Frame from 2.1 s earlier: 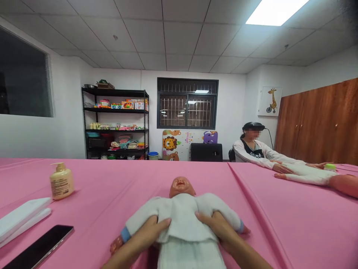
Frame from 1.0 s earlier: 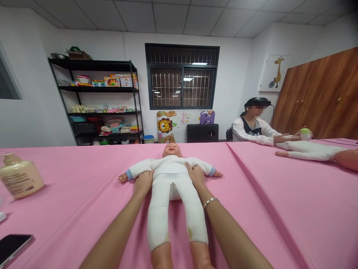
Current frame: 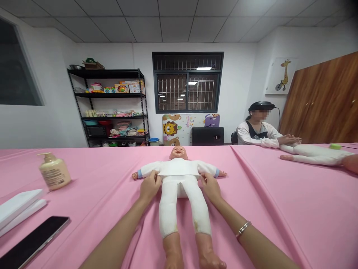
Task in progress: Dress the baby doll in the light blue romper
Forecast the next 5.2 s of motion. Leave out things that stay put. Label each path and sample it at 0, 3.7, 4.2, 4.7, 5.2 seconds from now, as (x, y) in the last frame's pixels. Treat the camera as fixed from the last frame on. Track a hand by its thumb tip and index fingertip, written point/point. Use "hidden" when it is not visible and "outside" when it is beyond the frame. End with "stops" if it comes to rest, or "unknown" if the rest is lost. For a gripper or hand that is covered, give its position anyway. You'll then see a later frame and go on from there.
light blue romper: hidden (180, 229) (185, 215) (183, 216) (181, 207)
left hand: (158, 176)/(159, 177) (173, 177)/(173, 174) (167, 177)/(169, 174) (171, 176)/(168, 174) (166, 172)/(161, 163)
right hand: (201, 176)/(199, 177) (185, 221)/(177, 193) (187, 186)/(181, 177) (185, 194)/(178, 190) (195, 168)/(189, 174)

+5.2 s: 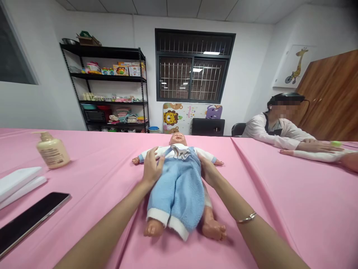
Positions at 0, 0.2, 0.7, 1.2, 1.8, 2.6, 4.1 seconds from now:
light blue romper: (178, 191) (180, 200) (182, 201) (184, 210) (174, 196) (177, 195) (181, 187)
left hand: (164, 157)/(159, 149) (186, 171)/(183, 151) (178, 186)/(188, 179) (200, 198)/(204, 202) (182, 156)/(181, 155) (178, 166)/(179, 167) (176, 165)/(183, 165)
right hand: (194, 154)/(187, 160) (191, 158)/(186, 168) (192, 163)/(188, 164) unknown

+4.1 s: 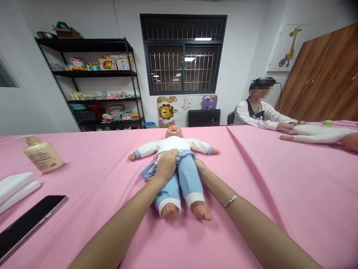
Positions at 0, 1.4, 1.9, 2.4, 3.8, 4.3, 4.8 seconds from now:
baby doll in white top: hidden (176, 163) (177, 157) (180, 165) (179, 168) (179, 168) (182, 170)
light blue romper: (178, 179) (176, 177) (178, 170) (181, 177) (182, 179) (182, 181) (187, 183)
left hand: (172, 159)/(179, 157) (163, 156)/(162, 158) (160, 153)/(161, 157) (158, 152)/(161, 155) (161, 157)/(163, 153) (161, 159)/(160, 150) (162, 159)/(163, 148)

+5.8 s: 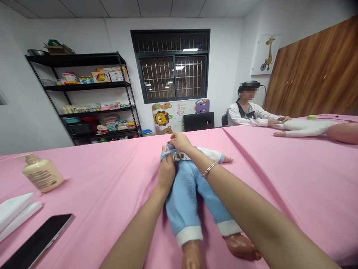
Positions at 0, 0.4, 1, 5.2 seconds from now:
light blue romper: (194, 187) (194, 187) (189, 182) (184, 181)
left hand: (172, 160)/(170, 149) (173, 161)/(174, 158) (146, 158)/(142, 159) (156, 166)/(160, 162)
right hand: (171, 141)/(170, 141) (169, 157)/(171, 153) (167, 141)/(169, 141) (207, 154)/(208, 157)

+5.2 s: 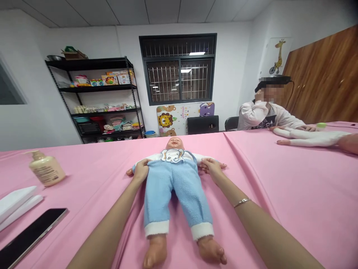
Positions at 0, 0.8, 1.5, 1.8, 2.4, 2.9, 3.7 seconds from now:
left hand: (149, 169)/(153, 165) (159, 164)/(161, 169) (184, 159)/(187, 157) (191, 161)/(189, 158) (188, 160)/(194, 148) (191, 158)/(196, 152) (194, 162)/(194, 149)
right hand: (200, 159)/(202, 162) (194, 164)/(191, 161) (194, 166)/(193, 159) (193, 167)/(191, 165) (208, 153)/(212, 149) (195, 160)/(192, 153) (200, 155)/(200, 155)

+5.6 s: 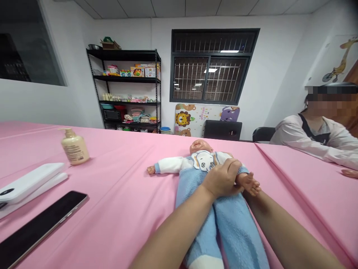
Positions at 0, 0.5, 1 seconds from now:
baby doll in white top: (208, 187) (211, 185) (203, 179)
left hand: (244, 181)/(242, 166) (208, 154)/(203, 149) unknown

